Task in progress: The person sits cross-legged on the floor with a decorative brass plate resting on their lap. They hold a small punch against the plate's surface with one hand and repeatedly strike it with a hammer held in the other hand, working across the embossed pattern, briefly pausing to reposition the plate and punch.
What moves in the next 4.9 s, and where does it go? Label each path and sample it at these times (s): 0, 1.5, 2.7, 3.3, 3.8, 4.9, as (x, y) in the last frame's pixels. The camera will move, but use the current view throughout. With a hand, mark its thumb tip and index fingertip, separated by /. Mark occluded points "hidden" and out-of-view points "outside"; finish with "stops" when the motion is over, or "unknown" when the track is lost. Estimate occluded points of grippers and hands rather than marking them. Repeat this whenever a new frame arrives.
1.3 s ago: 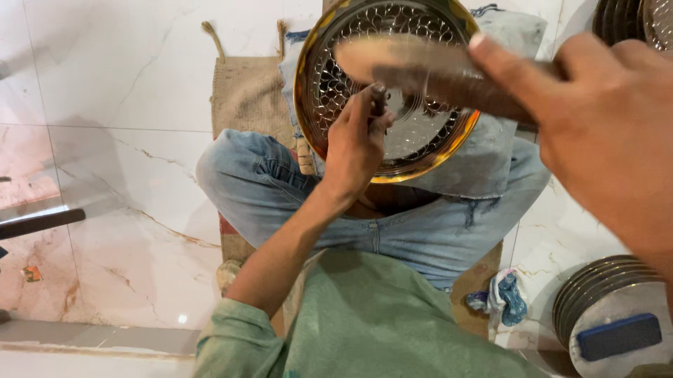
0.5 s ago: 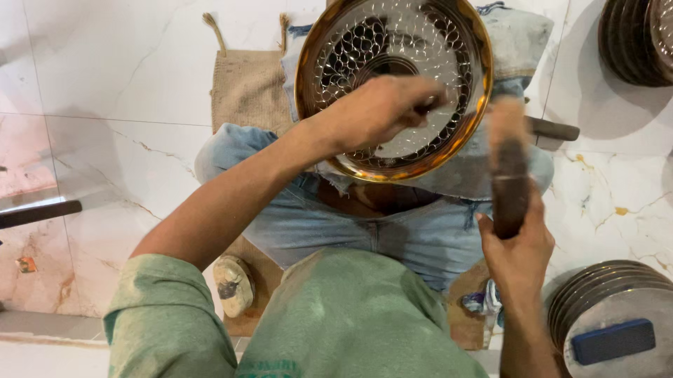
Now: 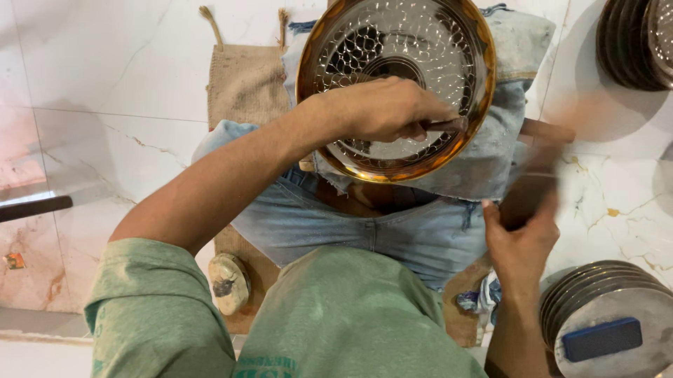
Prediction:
small metal punch: (444, 125) (413, 94) (376, 108) (411, 125) (395, 111) (385, 120)
wooden hammer stick: (531, 189) (605, 114) (551, 118) (538, 129) (520, 188) (485, 122)
left hand: (418, 138)/(455, 118) (408, 113)/(424, 78) (387, 129)/(376, 89) (402, 150)/(422, 113) (397, 137)/(400, 92) (385, 137)/(384, 117)
right hand: (488, 204)/(575, 182) (536, 164)/(617, 90) (480, 147)/(547, 106) (497, 163)/(564, 113) (476, 213)/(540, 180) (505, 160)/(491, 81)

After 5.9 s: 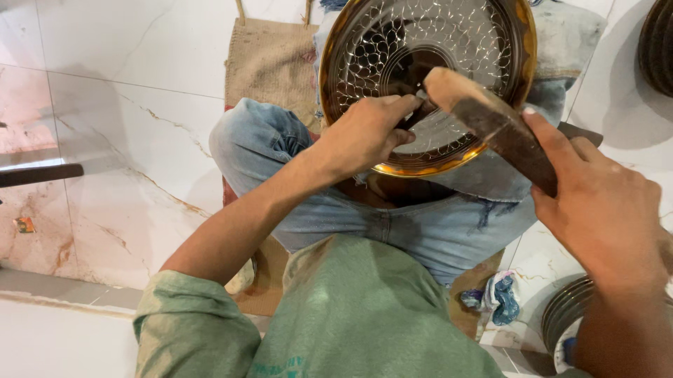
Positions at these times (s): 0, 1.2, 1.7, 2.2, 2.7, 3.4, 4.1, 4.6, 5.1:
engraved gold-rimmed plate: (428, 73) (428, 73) (428, 73) (428, 73) (428, 73) (428, 73) (479, 117) outside outside
small metal punch: (416, 113) (383, 114) (419, 116) (411, 115) (385, 119) (281, 92) (370, 177) (440, 154) outside
wooden hammer stick: (515, 145) (545, 61) (567, 109) (577, 132) (522, 104) (516, 209) (457, 236) stops
left hand: (409, 132)/(421, 95) (400, 130)/(386, 102) (419, 139)/(419, 115) (414, 141)/(415, 97) (403, 134)/(391, 107) (292, 99)/(293, 82) (405, 179)/(397, 161) (458, 162)/(453, 155) outside
right hand: (526, 182)/(552, 108) (514, 109)/(554, 12) (546, 167)/(560, 98) (534, 184)/(635, 111) (541, 138)/(525, 50) (478, 215)/(540, 192) (494, 177)/(474, 171) outside outside

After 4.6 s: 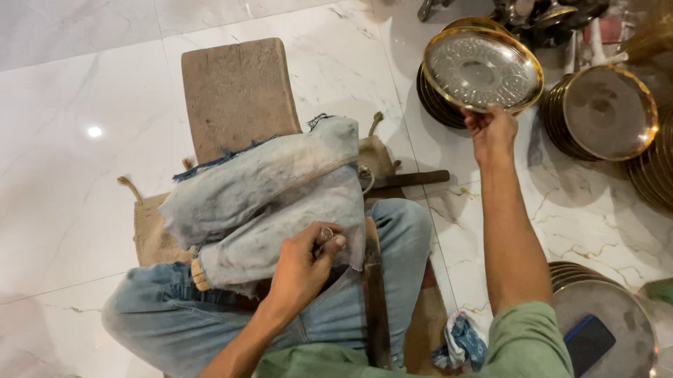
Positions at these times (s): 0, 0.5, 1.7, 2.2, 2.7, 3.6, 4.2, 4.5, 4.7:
smooth gold-rimmed plate: (610, 113) (610, 113) (604, 118) (402, 149) (274, 196) (273, 200) (274, 194) stops
small metal punch: (323, 239) (405, 82) (320, 16) (165, 241) (204, 213) (215, 214) (227, 218) (225, 219) (219, 218)
blue, white and purple rag: (461, 342) (461, 342) (461, 342) (461, 342) (461, 342) (324, 222) (329, 195) (194, 186) (221, 145)
left hand: (338, 240)/(335, 235) (420, 71)/(417, 64) outside (182, 227)/(190, 222) (209, 209)/(193, 191) (219, 195)/(226, 208) (231, 201)/(231, 193) (229, 206)/(227, 197) (222, 201)/(221, 192)
right hand: (491, 87)/(476, 83) (546, 75)/(538, 91) (566, 129)/(584, 124) (432, 218)/(428, 217) (367, 254)/(371, 235) (354, 210)/(363, 185) (343, 207)/(335, 195) (230, 175)/(214, 168) (253, 152)/(231, 138)

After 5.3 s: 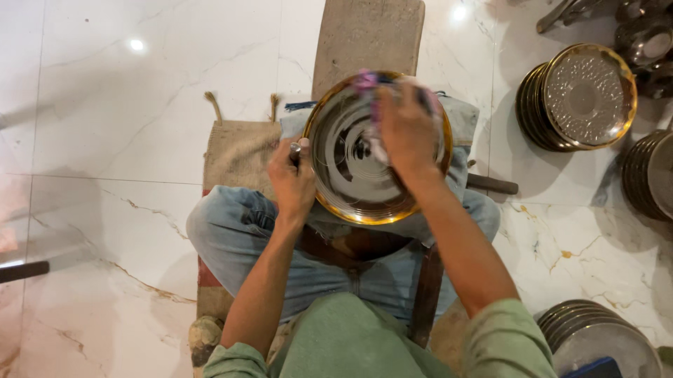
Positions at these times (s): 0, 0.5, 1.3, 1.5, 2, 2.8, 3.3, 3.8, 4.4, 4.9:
small metal punch: (294, 154) (263, 151) (346, 174) (379, 166) (399, 180) (359, 169) (328, 153) (378, 162) (414, 188) (394, 170)
wooden hammer stick: (426, 294) (426, 294) (547, 290) (500, 270) (488, 210) (439, 168) (458, 197) (488, 231) (528, 238) (472, 184)
blue, white and purple rag: (391, 107) (517, 352) (478, 348) stops
left hand: (305, 138)/(307, 139) (284, 155)/(272, 138) (369, 182)/(353, 169) (385, 189)/(385, 159) (381, 195)/(408, 177) (365, 179)/(362, 159) (347, 155)/(337, 144) (388, 185)/(385, 149) (398, 201)/(423, 183) (390, 187)/(404, 159)
right hand: (387, 111)/(379, 88) (494, 328)/(499, 305) (480, 289)/(544, 289) (453, 272)/(504, 248) (473, 237)/(524, 194) (470, 193)/(419, 144) (422, 221)/(478, 186) (441, 238)/(473, 225) (464, 247)/(518, 227) (480, 215)/(495, 168)

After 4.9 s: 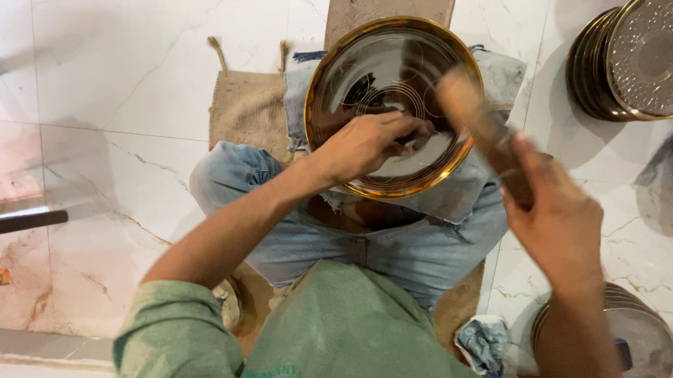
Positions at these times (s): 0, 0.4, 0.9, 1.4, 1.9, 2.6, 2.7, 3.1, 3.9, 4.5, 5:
small metal punch: (414, 135) (357, 139) (354, 140) (357, 146) (401, 125) (423, 128) (422, 129) (423, 141) (354, 147) (358, 143) (365, 146)
wooden hammer stick: (505, 160) (448, 128) (497, 131) (454, 130) (506, 125) (503, 197) (535, 195) (532, 183) (458, 131) (507, 135) (484, 128)
left hand: (408, 154)/(426, 124) (375, 142)/(363, 134) (374, 142)/(355, 139) (375, 141)/(359, 131) (402, 144)/(404, 118) (418, 144)/(436, 119) (410, 151)/(429, 111) (411, 161)/(430, 138) (372, 153)/(358, 146) (377, 149)/(361, 142) (385, 149)/(372, 141)
right hand: (506, 190)/(533, 138) (477, 143)/(412, 84) (510, 145)/(442, 92) (466, 145)/(389, 83) (512, 163)/(514, 88) (494, 225)/(528, 175) (489, 216)/(568, 176) (492, 212)/(542, 161) (488, 155)/(407, 99) (518, 141)/(448, 96) (504, 144)/(425, 89)

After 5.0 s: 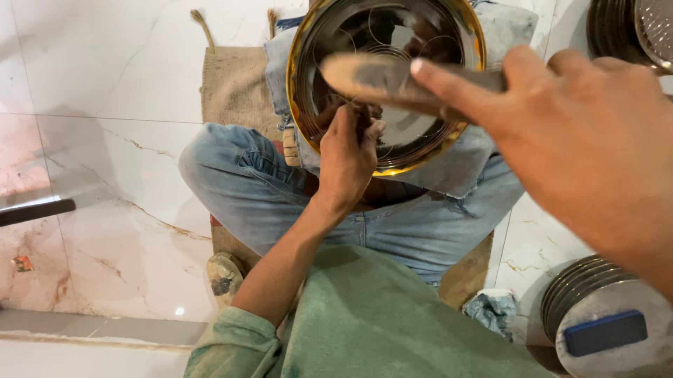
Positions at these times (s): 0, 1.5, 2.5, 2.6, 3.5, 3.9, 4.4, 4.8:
small metal punch: (361, 120) (436, 124) (356, 110) (350, 123) (350, 121) (364, 109) (417, 101) (437, 140)
wooden hammer stick: (484, 92) (566, 211) (432, 79) (448, 100) (422, 76) (447, 87) (552, 123) (569, 204)
left hand: (382, 123)/(367, 114) (413, 141)/(451, 117) (370, 119)/(354, 101) (369, 123)/(351, 118) (372, 120)/(351, 114) (383, 116)/(367, 98) (410, 123)/(421, 91) (424, 153)/(451, 133)
right hand: (507, 110)/(417, 52) (491, 212)/(594, 202) (493, 120)/(414, 60) (477, 116)/(384, 73) (438, 117)/(400, 22) (510, 113)/(419, 58) (546, 170)/(548, 99) (492, 209)/(544, 191)

